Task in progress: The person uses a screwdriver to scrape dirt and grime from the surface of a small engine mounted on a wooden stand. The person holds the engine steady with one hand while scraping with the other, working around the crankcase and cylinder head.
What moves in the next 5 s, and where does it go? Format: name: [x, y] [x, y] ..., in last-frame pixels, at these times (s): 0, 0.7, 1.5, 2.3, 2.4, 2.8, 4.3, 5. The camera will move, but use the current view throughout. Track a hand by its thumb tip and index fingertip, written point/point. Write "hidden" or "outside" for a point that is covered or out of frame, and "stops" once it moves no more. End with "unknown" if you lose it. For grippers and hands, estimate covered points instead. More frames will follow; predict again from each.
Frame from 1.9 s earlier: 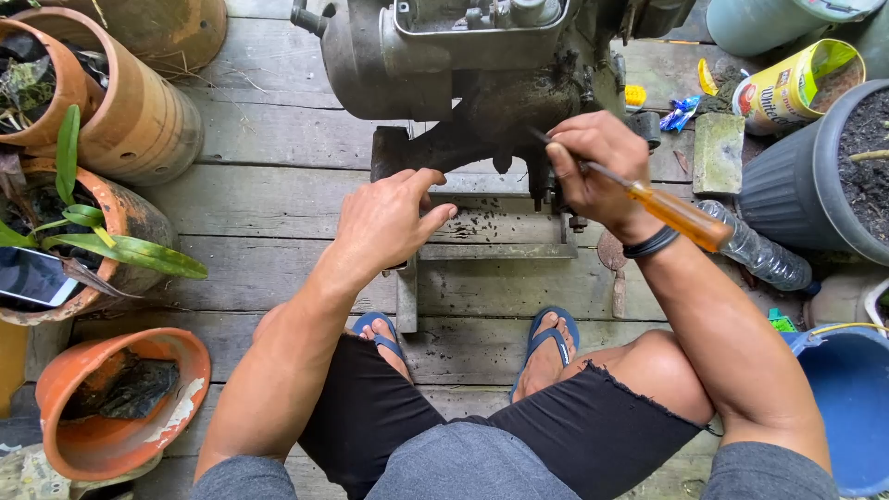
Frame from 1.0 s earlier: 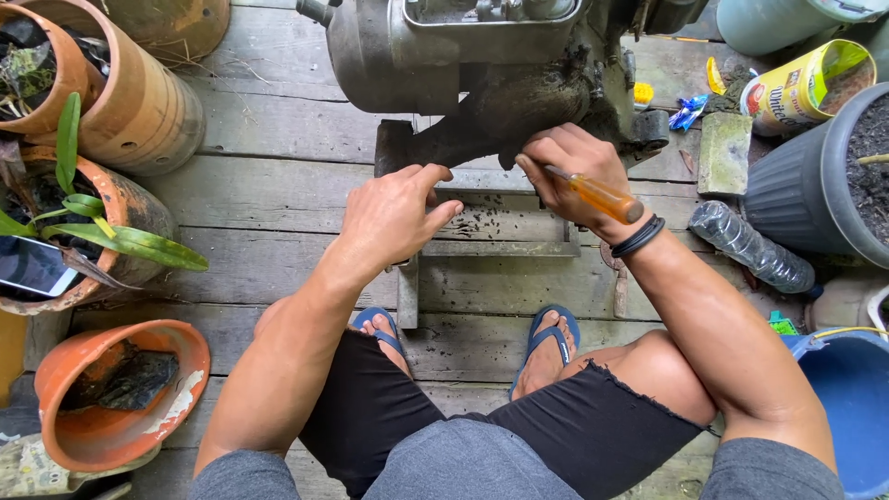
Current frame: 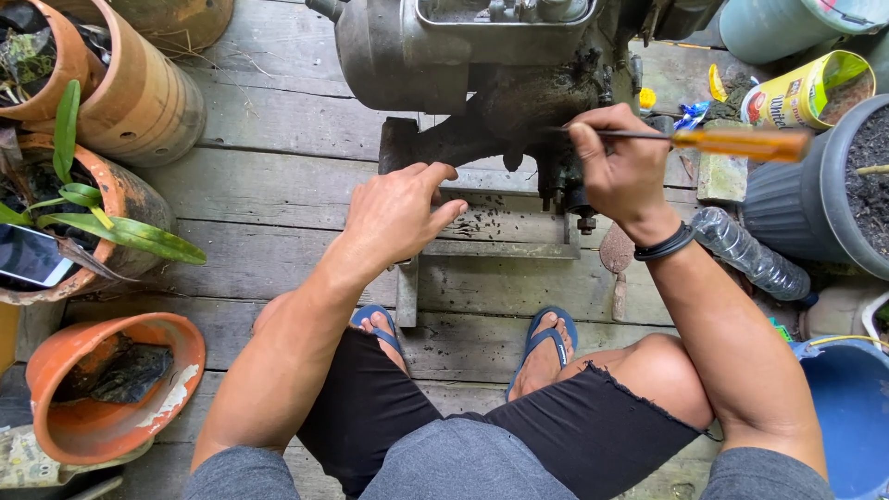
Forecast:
orange-handled screwdriver: [681, 139] [609, 202] [613, 204] [624, 208] [599, 205] [621, 209] [625, 203] [597, 216]
right hand: [578, 123]/[577, 130] [539, 159]/[542, 158] [546, 161]/[548, 160] [555, 158]/[554, 156] [539, 162]/[542, 161] [550, 159]/[552, 156] [548, 153]/[549, 153] [539, 162]/[540, 165]

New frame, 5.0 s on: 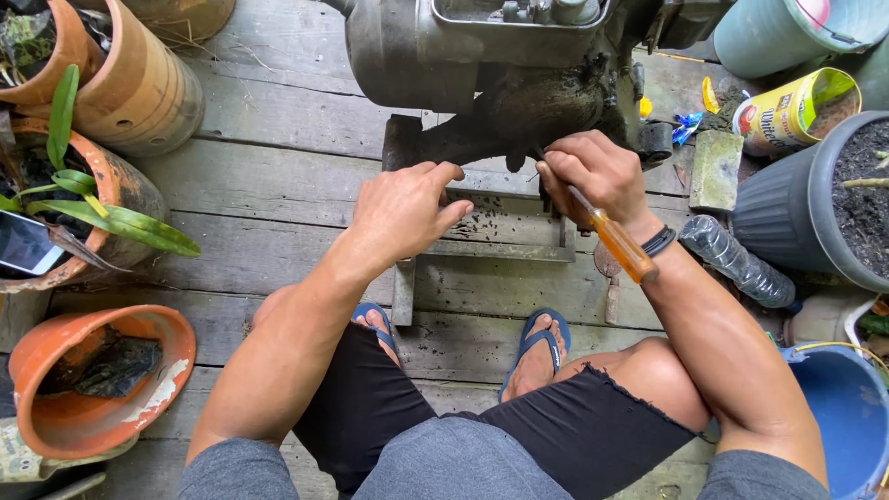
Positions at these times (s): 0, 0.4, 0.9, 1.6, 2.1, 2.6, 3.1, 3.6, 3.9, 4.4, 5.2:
orange-handled screwdriver: [599, 218] [560, 214] [564, 214] [567, 209] [599, 214] [632, 216] [579, 213] [638, 221] [586, 214] [584, 220] [522, 195]
right hand: [544, 163]/[544, 166] [528, 162]/[532, 171] [530, 162]/[531, 169] [523, 158]/[528, 163] [542, 160]/[542, 160] [563, 150]/[566, 150] [533, 163]/[536, 164] [566, 153]/[573, 150] [529, 161]/[534, 161] [528, 158]/[533, 157] [503, 154]/[507, 161]

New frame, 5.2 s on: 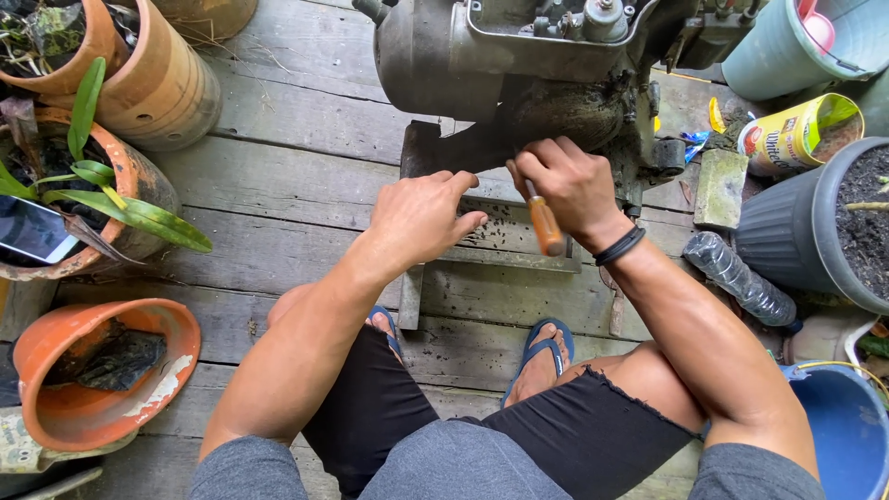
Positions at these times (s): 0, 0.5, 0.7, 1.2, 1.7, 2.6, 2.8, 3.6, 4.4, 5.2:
orange-handled screwdriver: [538, 204] [687, 193] [708, 181] [779, 207] [774, 181] [734, 178] [723, 169] [717, 167] [740, 166] [726, 172]
left hand: [475, 215]/[470, 182] [469, 205]/[465, 201] [477, 203]/[471, 206] [476, 204]/[477, 194] [482, 204]/[479, 190] [479, 210]/[471, 189] stops
right hand: [521, 164]/[525, 170] [589, 156]/[584, 160] [601, 157]/[602, 167] [690, 157]/[686, 159] [690, 145]/[687, 149] [666, 134]/[664, 145] [655, 132]/[654, 139] [646, 134]/[648, 135] [666, 131]/[665, 135] [655, 136]/[660, 138]

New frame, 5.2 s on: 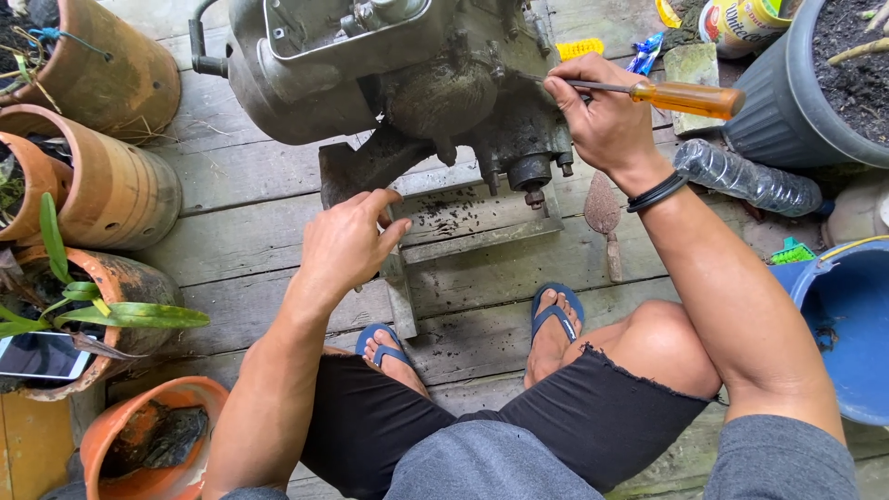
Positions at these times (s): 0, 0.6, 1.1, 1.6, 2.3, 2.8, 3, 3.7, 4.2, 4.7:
orange-handled screwdriver: [632, 90] [614, 102] [631, 99] [600, 112] [616, 105] [662, 70] [660, 72] [665, 85] [661, 82] [640, 76]
right hand: [544, 80]/[554, 79] [532, 92]/[540, 90] [547, 84]/[553, 82] [525, 105]/[531, 103] [538, 95]/[545, 94] [572, 65]/[580, 76] [573, 67]/[581, 75] [574, 72]/[579, 82] [571, 71]/[578, 86] [549, 79]/[553, 89]

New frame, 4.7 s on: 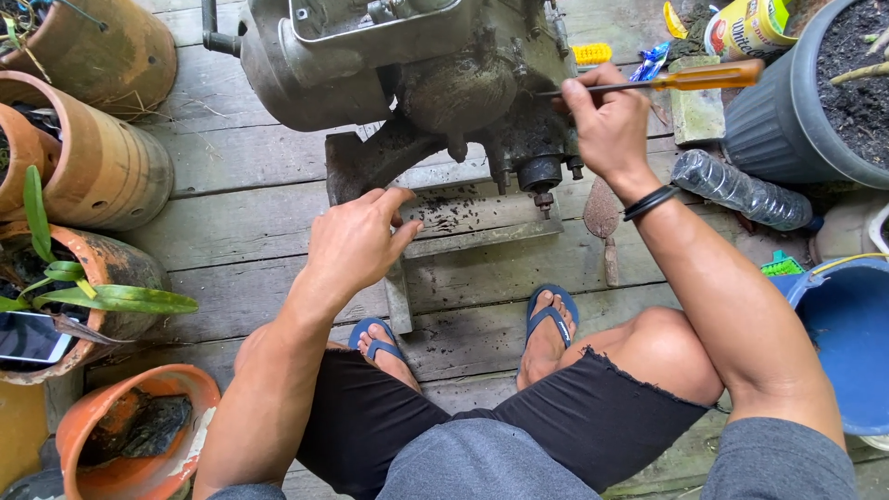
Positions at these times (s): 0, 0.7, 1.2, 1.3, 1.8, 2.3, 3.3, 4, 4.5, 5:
orange-handled screwdriver: [656, 83] [647, 97] [629, 114] [630, 120] [631, 126] [679, 80] [681, 85] [666, 86] [678, 81] [664, 88]
right hand: [565, 80]/[567, 91] [566, 89]/[569, 97] [550, 103]/[555, 104] [551, 103]/[553, 105] [551, 107]/[551, 106] [592, 68]/[597, 89] [598, 67]/[599, 83] [586, 72]/[593, 89] [592, 67]/[598, 87] [584, 73]/[588, 90]

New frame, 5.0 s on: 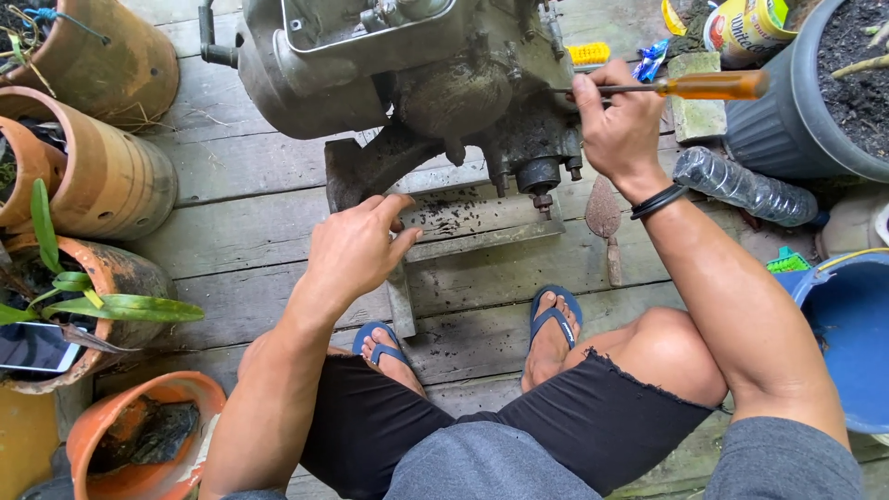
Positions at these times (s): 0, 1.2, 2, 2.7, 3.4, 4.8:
orange-handled screwdriver: [661, 87] [662, 65] [658, 67] [635, 93] [628, 101] [685, 68]
right hand: [580, 75]/[585, 91] [571, 75]/[576, 93] [567, 73]/[571, 91] [548, 90]/[555, 107] [546, 95]/[553, 108] [596, 68]/[601, 87]

